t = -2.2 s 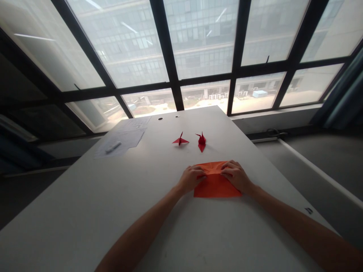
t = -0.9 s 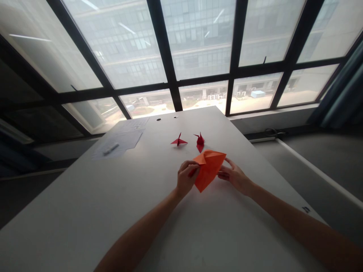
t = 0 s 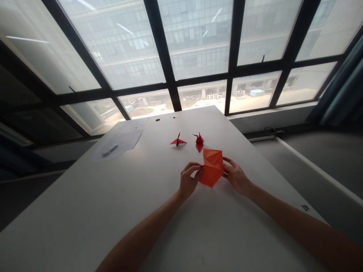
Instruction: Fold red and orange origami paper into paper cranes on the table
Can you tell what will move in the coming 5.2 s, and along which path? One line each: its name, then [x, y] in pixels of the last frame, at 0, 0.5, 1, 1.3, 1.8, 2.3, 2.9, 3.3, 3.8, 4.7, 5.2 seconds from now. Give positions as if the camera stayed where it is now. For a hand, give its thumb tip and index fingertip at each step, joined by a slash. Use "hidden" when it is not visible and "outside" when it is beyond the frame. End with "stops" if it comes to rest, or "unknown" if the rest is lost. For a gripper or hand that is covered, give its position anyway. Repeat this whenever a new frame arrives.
orange origami paper: [212, 168] [209, 177] [212, 182] [211, 183] [213, 183] [218, 181] [210, 178] [215, 177] [212, 176] stops
left hand: [202, 170]/[203, 170] [203, 172]/[206, 169] [209, 177]/[210, 172] [206, 171]/[209, 173] [206, 173]/[207, 165] [213, 186]/[217, 174] [205, 178]/[203, 166] [211, 185]/[213, 171] [209, 183]/[210, 181] [214, 186]/[220, 175] [214, 188]/[219, 176]
right hand: [223, 163]/[221, 159] [216, 176]/[213, 172] [217, 173]/[214, 162] [216, 175]/[214, 162] [218, 172]/[215, 164] [227, 164]/[223, 161] [214, 185]/[211, 171] [223, 167]/[217, 162] [217, 180]/[214, 180] [218, 173]/[218, 173] [219, 169]/[219, 167]

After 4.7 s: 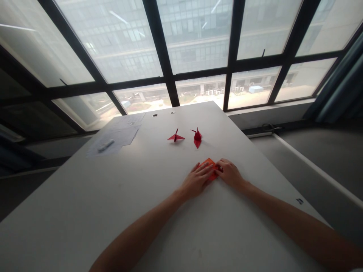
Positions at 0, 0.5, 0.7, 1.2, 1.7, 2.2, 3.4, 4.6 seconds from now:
left hand: [211, 181]/[217, 171] [212, 183]/[217, 171] [209, 177]/[214, 175] [204, 173]/[206, 157] [208, 180]/[212, 167] [206, 175]/[211, 173] [201, 169]/[205, 161] [204, 172]/[203, 176]
right hand: [216, 169]/[216, 169] [217, 164]/[217, 163] [214, 169]/[212, 165] [216, 169]/[210, 167] [213, 176]/[208, 172] [215, 169]/[216, 169] [212, 170]/[210, 172] [213, 169]/[213, 172]

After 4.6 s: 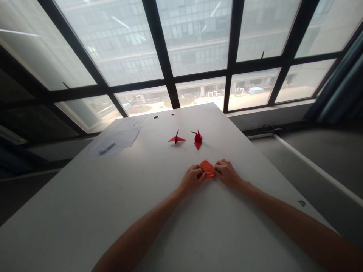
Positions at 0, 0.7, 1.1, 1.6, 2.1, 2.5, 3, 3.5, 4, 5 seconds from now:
orange origami paper: [208, 169] [206, 167] [205, 168] [210, 174] [210, 177] [213, 175] [214, 174] [210, 173] [212, 170] [211, 176]
left hand: [205, 173]/[204, 178] [213, 186]/[212, 170] [209, 186]/[204, 169] [206, 174]/[206, 172] [207, 174]/[212, 169] [215, 184]/[216, 171] [216, 189]/[214, 171] [209, 177]/[205, 164] [207, 177]/[211, 178] [204, 170]/[205, 172]
right hand: [214, 171]/[214, 174] [214, 173]/[209, 170] [212, 184]/[209, 170] [217, 171]/[216, 170] [218, 172]/[215, 175] [218, 180]/[211, 173] [221, 185]/[218, 171] [219, 182]/[218, 171] [219, 167]/[216, 156] [215, 170]/[213, 161]

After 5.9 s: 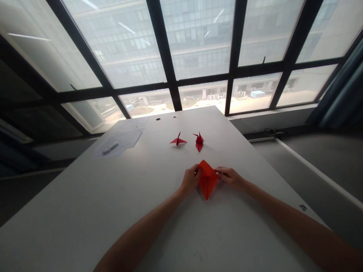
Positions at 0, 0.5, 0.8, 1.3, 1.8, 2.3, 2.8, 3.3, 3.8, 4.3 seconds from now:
orange origami paper: [207, 179] [210, 181] [212, 181] [212, 175] [211, 171] [205, 174] [206, 177] stops
left hand: [201, 168]/[204, 171] [215, 182]/[210, 166] [214, 186]/[214, 173] [214, 193]/[213, 177] [208, 181]/[213, 180] [204, 169]/[206, 165] [203, 174]/[206, 173] [201, 172]/[200, 167] [199, 172]/[199, 166] [196, 166]/[197, 165]
right hand: [217, 174]/[211, 175] [216, 174]/[213, 160] [214, 178]/[207, 169] [218, 174]/[212, 166] [223, 169]/[216, 160] [212, 178]/[206, 170] [213, 178]/[212, 182] [213, 183]/[214, 187] [211, 182]/[213, 186] [212, 183]/[215, 188]

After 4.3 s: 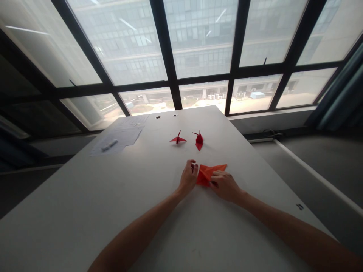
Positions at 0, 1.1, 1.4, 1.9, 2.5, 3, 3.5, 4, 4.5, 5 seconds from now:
orange origami paper: [207, 175] [214, 169] [214, 169] [215, 170] [215, 171] [213, 173] [211, 172] stops
left hand: [196, 165]/[196, 163] [211, 180]/[214, 177] [211, 181]/[214, 180] [211, 181]/[216, 175] [208, 176]/[210, 174] [203, 173]/[208, 165] [198, 170]/[200, 170] [199, 170]/[203, 161] [215, 185]/[213, 168] [202, 175]/[199, 161]
right hand: [212, 182]/[214, 187] [223, 166]/[222, 163] [218, 166]/[219, 166] [220, 165]/[220, 166] [223, 163]/[222, 166] [220, 169]/[216, 168] [220, 171]/[215, 170] [220, 171]/[216, 170] [213, 183]/[210, 168] unknown

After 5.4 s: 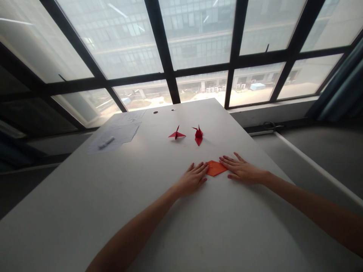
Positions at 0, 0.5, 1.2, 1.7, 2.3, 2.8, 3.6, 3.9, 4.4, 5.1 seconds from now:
orange origami paper: [215, 168] [210, 169] [209, 169] [210, 168] [210, 167] [210, 169] stops
left hand: [207, 179]/[211, 167] [207, 176]/[211, 170] [203, 170]/[203, 170] [213, 189]/[210, 169] [210, 181]/[209, 168] [203, 170]/[206, 166] [210, 179]/[211, 166] [208, 182]/[205, 165] [200, 169]/[202, 166] [201, 170]/[205, 167]
right hand: [227, 177]/[219, 162] [213, 176]/[212, 177] [215, 168]/[212, 171] [214, 175]/[212, 175] [214, 172]/[214, 175] [213, 162]/[210, 164] [211, 170]/[210, 170] [212, 168]/[210, 168] [212, 168]/[209, 167] [215, 164]/[213, 166]

